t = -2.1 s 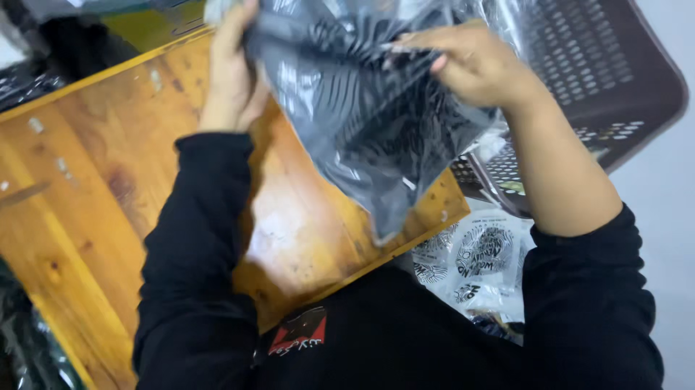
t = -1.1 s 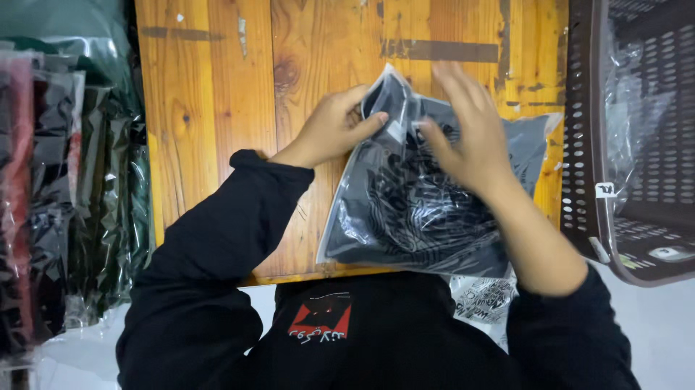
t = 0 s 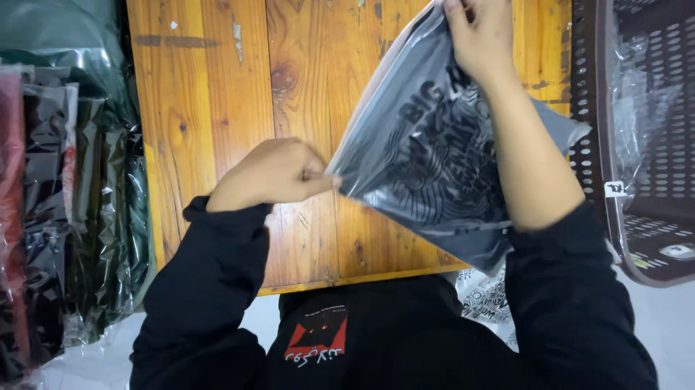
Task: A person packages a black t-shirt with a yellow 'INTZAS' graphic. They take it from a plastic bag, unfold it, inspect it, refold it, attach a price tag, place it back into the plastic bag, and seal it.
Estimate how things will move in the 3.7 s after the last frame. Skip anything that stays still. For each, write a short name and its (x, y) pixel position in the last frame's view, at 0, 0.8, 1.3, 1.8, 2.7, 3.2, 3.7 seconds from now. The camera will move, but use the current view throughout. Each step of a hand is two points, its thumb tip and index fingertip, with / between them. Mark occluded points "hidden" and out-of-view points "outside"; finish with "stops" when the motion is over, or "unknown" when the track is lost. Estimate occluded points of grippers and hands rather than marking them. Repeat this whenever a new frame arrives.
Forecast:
black t-shirt: (451, 157) (471, 151) (471, 147) (491, 159) (450, 139) (355, 154) (375, 157)
frosted printed zip bag: (451, 157) (482, 154) (469, 149) (489, 162) (453, 157) (483, 250) (515, 322)
left hand: (342, 181)/(294, 185) (401, 169)/(403, 182) (406, 116)/(376, 103) (406, 110)/(412, 112) (388, 102)/(383, 90) (303, 101)/(308, 65) (319, 99)/(318, 73)
right hand: (452, 1)/(464, 28) (548, 187)/(544, 187) (552, 189)/(546, 182) (558, 190)/(546, 184) (557, 206)/(558, 206) (554, 305)/(556, 309) (517, 367)/(528, 366)

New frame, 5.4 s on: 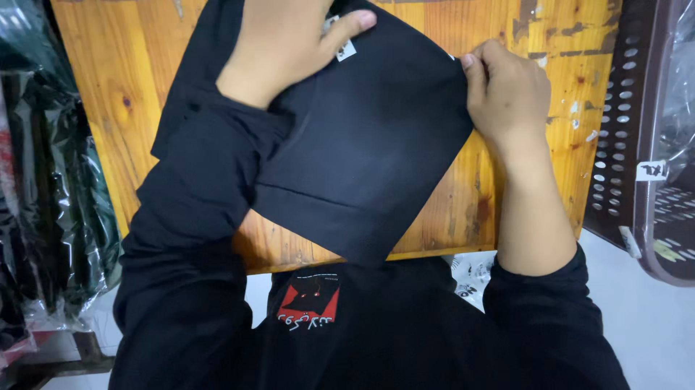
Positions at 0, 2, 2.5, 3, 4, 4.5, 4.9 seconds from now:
black t-shirt: (337, 130) (299, 145) (280, 137) (311, 140) stops
white handwritten sticker: (343, 48) (343, 48) (343, 48) (341, 49) (337, 53) (367, 68) (345, 113)

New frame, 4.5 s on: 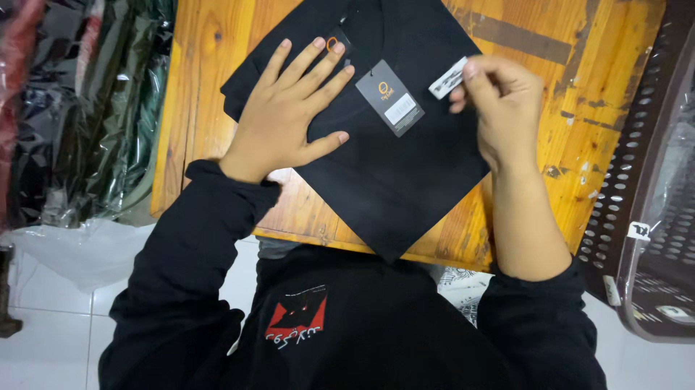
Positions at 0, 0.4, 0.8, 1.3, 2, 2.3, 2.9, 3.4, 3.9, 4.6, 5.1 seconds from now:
white handwritten sticker: (448, 78) (412, 112) (427, 104) (430, 93) (427, 91) (426, 92) (414, 84) (484, 52) (413, 86) (440, 69) (406, 103)
left hand: (350, 131)/(354, 67) (352, 133)/(354, 68) (428, 121)/(418, 120) (408, 104)/(417, 100) (409, 104)/(414, 104) (406, 105)/(410, 107) (406, 101)/(407, 109) outside (394, 101)/(396, 105) (369, 65)/(366, 74) (391, 117)/(404, 95)
right hand: (465, 66)/(459, 69) (421, 97)/(425, 94) (436, 92)/(451, 70) (426, 92)/(434, 75) (418, 96)/(428, 78) (416, 97)/(429, 76) (407, 98)/(417, 95) (517, 55)/(508, 59) (461, 77)/(440, 79) (457, 74)/(456, 78) (420, 102)/(419, 110)

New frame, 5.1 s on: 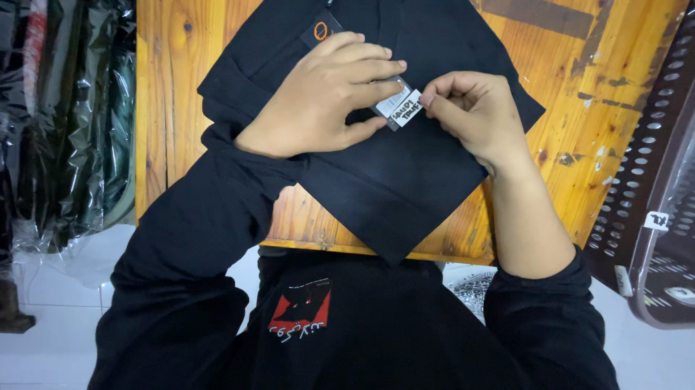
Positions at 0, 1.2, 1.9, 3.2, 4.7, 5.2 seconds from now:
white handwritten sticker: (407, 108) (375, 81) (382, 102) stops
left hand: (389, 115)/(404, 89) (375, 87)/(393, 19) (340, 80)/outside (370, 57)/(373, 16) (365, 42)/(371, 3) (365, 38)/(370, 1)
right hand: (421, 94)/(421, 104) (378, 81)/(391, 77) (463, 54)/(447, 34) unknown

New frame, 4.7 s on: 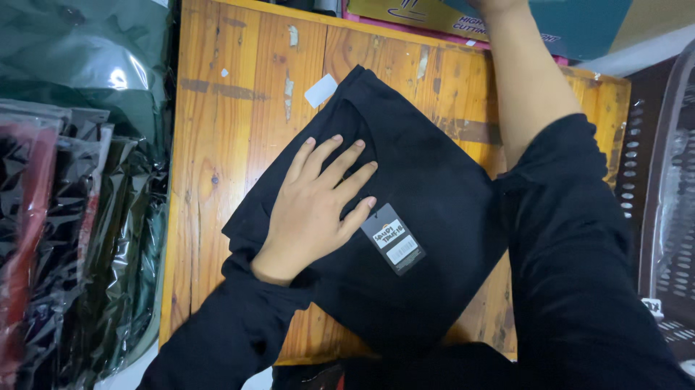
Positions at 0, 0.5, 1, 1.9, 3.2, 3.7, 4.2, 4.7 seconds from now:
clear plastic bag: hidden hidden (472, 9) (356, 159) (403, 173) (407, 173) (358, 168) (323, 179)
left hand: (374, 197)/(375, 164) (373, 193)/(374, 162) (357, 192)/(350, 145) (336, 208)/(335, 171) (362, 206)/(363, 170) (365, 205)/(364, 167) (272, 161)/(307, 144) (197, 164)/(105, 142)

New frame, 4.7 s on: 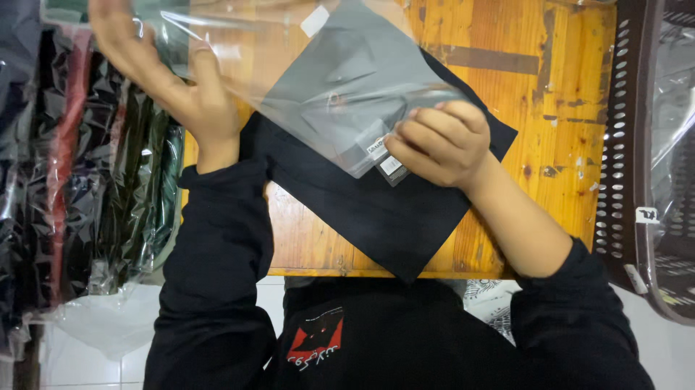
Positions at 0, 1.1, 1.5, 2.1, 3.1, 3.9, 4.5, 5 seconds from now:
black t-shirt: (375, 146) (481, 181) (477, 182) (468, 186) (468, 186) (468, 184) (478, 184) (438, 217)
clear plastic bag: (315, 70) (341, 88) (320, 77) (321, 70) (300, 34) (316, 66) (326, 67) (321, 70)
left hand: (204, 48)/(128, 7) (323, 120)/(321, 57) (377, 136)/(382, 100) (381, 136)/(376, 119) (342, 125)/(311, 96) (356, 121)/(349, 94) (339, 107)/(350, 88) (363, 111)/(345, 81)
right hand: (402, 129)/(394, 141) (554, 181)/(576, 165) (505, 110)/(529, 78) (397, 102)/(406, 104) (365, 24)/(328, 58) (535, 105)/(547, 98) (524, 132)/(529, 119) (449, 148)/(442, 136)

